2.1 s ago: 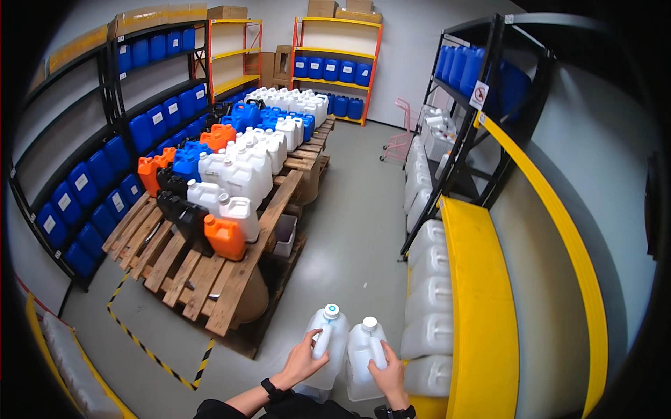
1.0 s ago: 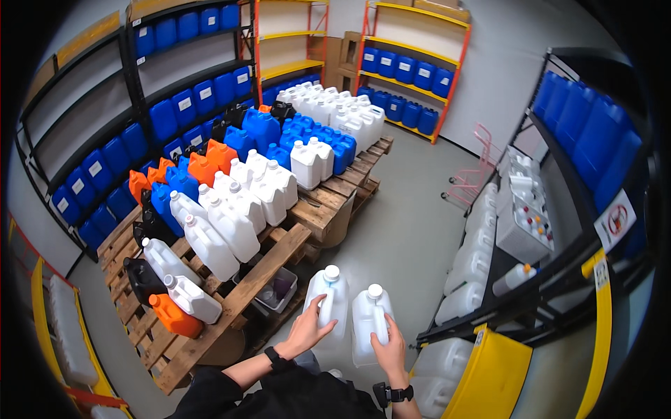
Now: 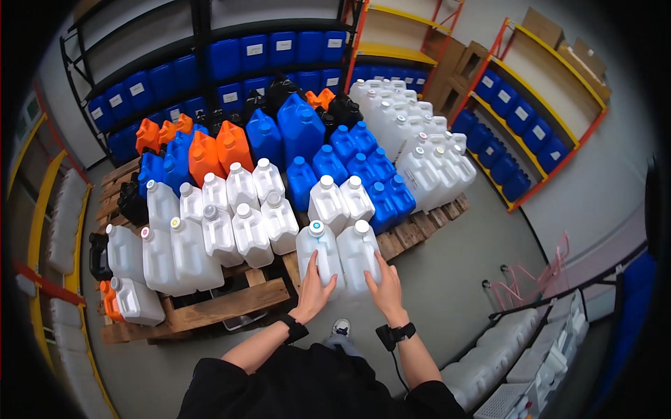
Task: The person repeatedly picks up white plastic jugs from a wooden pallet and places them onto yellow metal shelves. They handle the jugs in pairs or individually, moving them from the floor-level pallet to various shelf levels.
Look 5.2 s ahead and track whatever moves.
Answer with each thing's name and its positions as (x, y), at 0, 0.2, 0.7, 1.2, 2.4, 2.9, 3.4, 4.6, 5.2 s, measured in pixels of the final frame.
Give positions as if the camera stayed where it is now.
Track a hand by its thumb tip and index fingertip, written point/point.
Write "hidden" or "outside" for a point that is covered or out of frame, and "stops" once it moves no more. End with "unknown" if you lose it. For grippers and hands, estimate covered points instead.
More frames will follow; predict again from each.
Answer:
white jug with plain white cap: (359, 257) (366, 244) (367, 239) (354, 246) (344, 253) stops
left hand: (335, 278)/(314, 252) (343, 266)/(321, 244) (343, 269)/(323, 248) (328, 271)/(305, 250) outside outside outside unknown
right hand: (369, 272)/(380, 251) (372, 257)/(381, 236) (364, 257)/(376, 234) (358, 261)/(366, 240) (341, 340)/(343, 336) (262, 345)/(264, 345) (177, 363)/(180, 360) (117, 340)/(118, 338) (34, 292)/(33, 284)

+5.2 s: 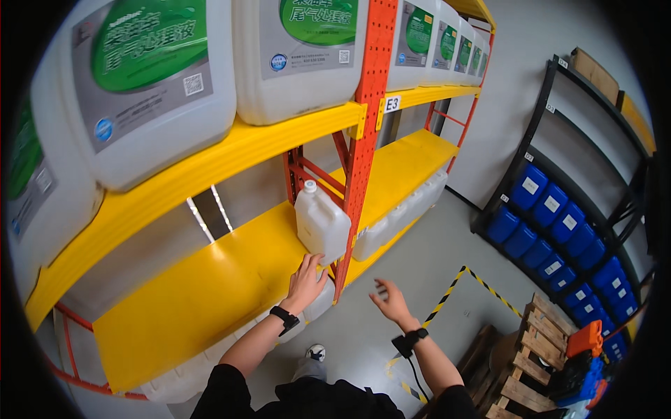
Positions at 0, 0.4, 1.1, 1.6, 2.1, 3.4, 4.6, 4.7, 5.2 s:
white jug with teal-marked cap: (322, 223) (321, 213) (423, 388) outside hidden hidden hidden hidden hidden
left hand: (326, 272)/(321, 257) (331, 231)/(328, 233) (391, 401)/(392, 393) outside unknown
right hand: (370, 296)/(376, 281) (328, 234)/(337, 215) (386, 400)/(419, 395) outside unknown

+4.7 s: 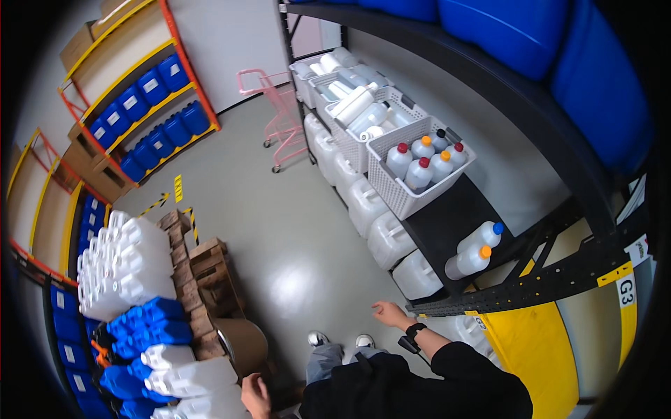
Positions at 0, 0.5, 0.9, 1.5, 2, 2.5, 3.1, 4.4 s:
translucent bottle with red cap: (418, 174) (418, 174) (418, 174) (418, 178) (466, 172) (484, 226) (482, 230) (488, 231)
left hand: (261, 381)/(256, 376) (301, 244)/(302, 243) (396, 173)/(401, 166) (401, 167)/(401, 152) stops
right hand: (373, 315)/(373, 307) (408, 274)/(414, 266) (430, 220)/(443, 212) (417, 173)/(428, 173) (495, 177)/(506, 172) (497, 226)/(507, 221) (493, 251)/(510, 244) (505, 229)/(516, 222)

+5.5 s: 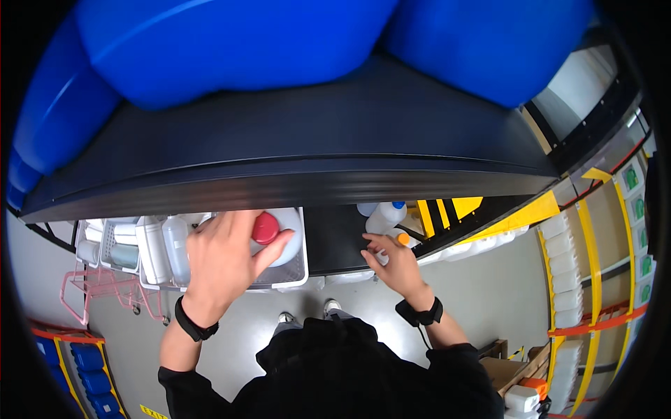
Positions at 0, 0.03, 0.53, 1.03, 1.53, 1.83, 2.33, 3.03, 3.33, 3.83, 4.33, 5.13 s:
translucent bottle with red cap: (277, 235) (296, 232) (368, 209) (356, 207) (340, 204) stops
translucent bottle with orange cap: hidden hidden hidden hidden (278, 219) (281, 220) (331, 207) (354, 219) stops
translucent bottle with orange cap: (247, 220) (247, 220) (247, 220) (247, 220) (253, 225) (256, 225) (256, 225) (254, 225) (316, 219) (362, 247) stops
left hand: (288, 232)/(260, 215) (299, 229)/(272, 208) (353, 191)/(349, 175) (341, 181)/(341, 170) (249, 224)/(247, 205) (258, 219)/(254, 202) (262, 220)/(252, 200) (258, 213)/(244, 200) (314, 210)/(301, 193) (372, 243)/(361, 229) (362, 247)/(354, 229) (257, 211)/(248, 191)
right hand: (365, 254)/(367, 236) (367, 257)/(368, 239) (405, 285)/(413, 265) (399, 288)/(408, 269) (279, 222)/(282, 197) (280, 211)/(288, 196) (351, 187)/(361, 183) (355, 209)/(368, 194) (376, 230)/(388, 209) (389, 250)/(400, 234) (392, 248)/(406, 231) (300, 210)/(307, 189)

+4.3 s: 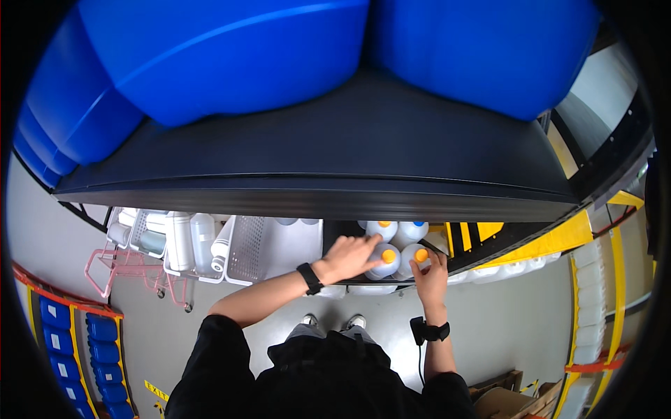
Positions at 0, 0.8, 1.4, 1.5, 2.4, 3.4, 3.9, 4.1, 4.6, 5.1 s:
translucent bottle with black cap: (286, 221) (280, 221) (246, 247) (247, 243) (338, 249) (348, 238) (350, 232) stops
translucent bottle with red cap: (309, 221) (309, 221) (308, 201) (357, 210) (365, 209) (351, 205) (343, 203) stops
white perforated plastic basket: (275, 250) (275, 250) (275, 250) (275, 250) (275, 250) (275, 250) (279, 252) (279, 311) (342, 375) (463, 372)
left hand: (379, 260)/(374, 242) (283, 214)/(277, 195) (251, 245)/(239, 231) (252, 243)/(238, 230) (346, 238)/(333, 219) (345, 240)/(337, 225) (222, 309)/(218, 302) (231, 321)/(230, 310) (298, 339)/(302, 332) (387, 349)/(391, 342)
right hand: (412, 265)/(427, 250) (322, 218)/(331, 198) (339, 177)/(342, 161) (358, 171)/(363, 154) (356, 192)/(360, 179) (326, 288)/(340, 267) (331, 298)/(330, 283) (351, 348)/(350, 334) (408, 403)/(417, 392) (454, 407)/(452, 405)

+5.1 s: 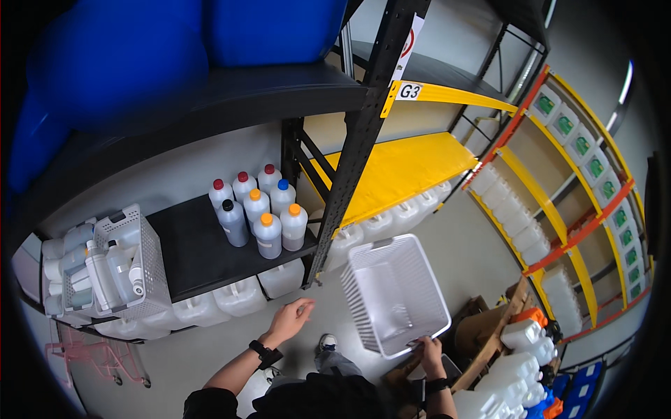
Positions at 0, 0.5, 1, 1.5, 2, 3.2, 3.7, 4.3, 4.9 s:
white perforated plastic basket: (395, 295) (391, 177) (351, 179) stops
clear labelled bottle with black cap: (120, 270) (120, 270) (120, 270) (120, 270) (120, 270) (189, 231) (240, 245) (226, 240) (211, 246)
opaque white bottle with white cap: (101, 277) (101, 277) (101, 277) (101, 277) (106, 282) (73, 250) (175, 219) (196, 221) (173, 215)
left hand: (312, 308)/(313, 303) (237, 379)/(235, 379) (193, 383)/(191, 379) (93, 259)/(89, 255) (103, 248)/(93, 245) (82, 254)/(69, 237) (181, 201)/(177, 187) (191, 203)/(190, 195) (117, 266)/(115, 257)
right hand: (422, 338)/(419, 338) (411, 211)/(408, 215) (379, 230)/(374, 230) (285, 316)/(285, 307) (199, 286)/(197, 274) (191, 221)/(199, 206) (239, 238)/(250, 225) (222, 247)/(227, 227) (150, 280)/(138, 282)

